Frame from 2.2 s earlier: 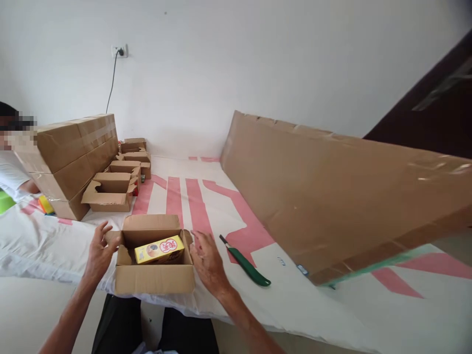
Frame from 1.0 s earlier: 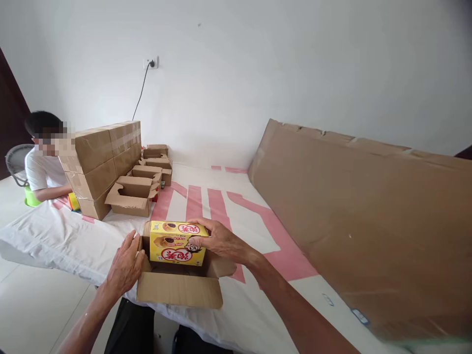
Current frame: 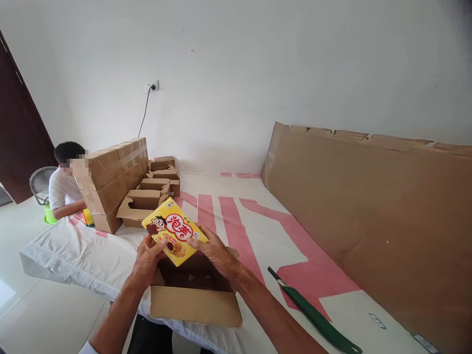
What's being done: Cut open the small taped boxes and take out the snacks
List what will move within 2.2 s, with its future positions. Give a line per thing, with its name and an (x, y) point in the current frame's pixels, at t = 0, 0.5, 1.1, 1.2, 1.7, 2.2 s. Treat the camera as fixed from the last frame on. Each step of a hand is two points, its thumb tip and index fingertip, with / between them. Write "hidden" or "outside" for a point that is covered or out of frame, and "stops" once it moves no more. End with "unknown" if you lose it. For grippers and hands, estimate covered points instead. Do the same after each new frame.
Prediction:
yellow snack box: (174, 231) (171, 219) (174, 222) stops
left hand: (166, 236)/(165, 229) (162, 226)/(160, 228) (167, 229)/(164, 231) stops
right hand: (185, 240)/(184, 227) (187, 221)/(184, 213) (187, 222)/(183, 217) stops

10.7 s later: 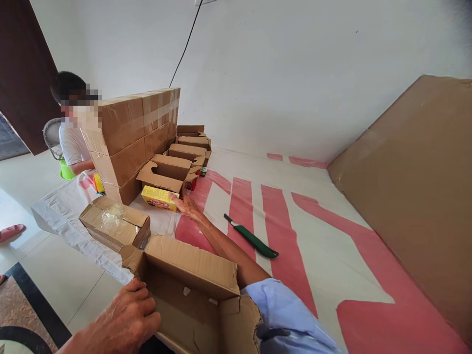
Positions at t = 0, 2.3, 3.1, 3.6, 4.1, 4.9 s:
small open cardboard box: (190, 290) (197, 295) (216, 288) (217, 227) (162, 199) (166, 185)
left hand: (149, 324)/(147, 337) (157, 317)/(151, 330) (182, 320)/(191, 310) (173, 232)/(174, 240) (134, 202)/(137, 200) (141, 189)/(141, 187)

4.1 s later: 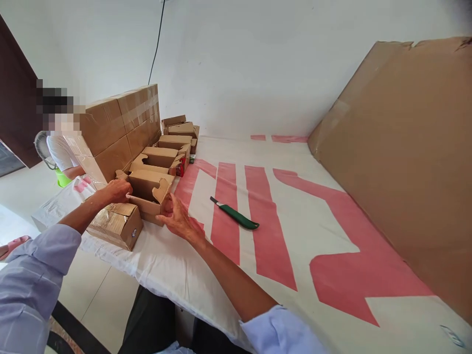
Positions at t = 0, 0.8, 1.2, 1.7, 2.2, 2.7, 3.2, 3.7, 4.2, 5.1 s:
small open cardboard box: (147, 192) (151, 179) (150, 182) (144, 184) stops
green utility knife: (235, 214) (235, 214) (235, 214) (235, 214) (231, 216) (250, 227) (203, 249) (190, 251) (172, 253) (185, 264)
small cardboard box with clear tape: (115, 225) (115, 225) (115, 225) (101, 232) (116, 255) (179, 280) (175, 287) (171, 287) (171, 286) (179, 287)
left hand: (125, 199)/(128, 197) (132, 186)/(131, 185) (131, 191)/(135, 183) (88, 208)/(86, 208) (100, 222)/(101, 220) (146, 247)/(151, 239) (151, 250)/(154, 241) (153, 254)/(158, 235) (153, 252)/(160, 236) (151, 252)/(165, 242)

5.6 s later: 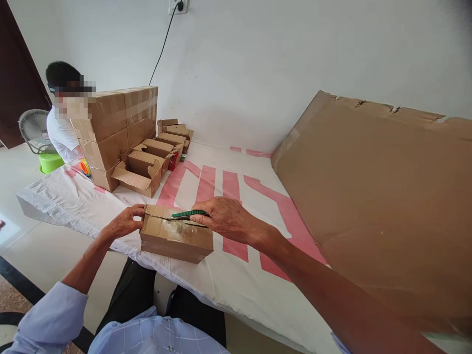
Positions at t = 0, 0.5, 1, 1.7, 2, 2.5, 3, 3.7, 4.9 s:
green utility knife: (189, 213) (205, 217) (262, 247) (278, 259) stops
small cardboard box with clear tape: (177, 234) (178, 232) (178, 231) (179, 234) (182, 236) (183, 235) (188, 237) (184, 236) (184, 244)
green and clear snack bag: hidden hidden hidden (180, 230) (180, 230) (180, 230) (180, 230) (180, 230) (192, 188)
left hand: (147, 227)/(158, 220) (151, 224)/(159, 218) (152, 226)/(159, 218) (155, 244)/(157, 206) (159, 253)/(159, 208) (160, 258)/(171, 232) (156, 246)/(143, 228) (161, 254)/(159, 215) (181, 223)/(178, 196)
right hand: (186, 214)/(194, 226) (208, 217)/(210, 226) (270, 258)/(265, 249) (196, 221)/(193, 212) (195, 203)/(197, 211) (186, 223)/(185, 212) (233, 230)/(222, 215) (198, 230)/(206, 235) (186, 148)/(196, 163)

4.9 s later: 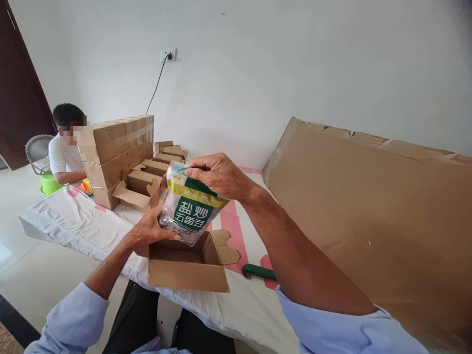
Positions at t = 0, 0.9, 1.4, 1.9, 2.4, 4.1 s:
green and clear snack bag: (190, 205) (174, 197) (175, 198) (176, 198) (182, 199) (250, 211)
left hand: (182, 238)/(178, 212) (169, 216)/(169, 212) (169, 216)/(169, 212) (169, 217)/(171, 211) (174, 221)/(175, 214) (136, 206)/(139, 198)
right hand: (182, 171)/(191, 182) (183, 209)/(179, 207) (184, 210)/(179, 208) (186, 213)/(180, 208) (192, 218)/(184, 213) (241, 224)/(240, 225)

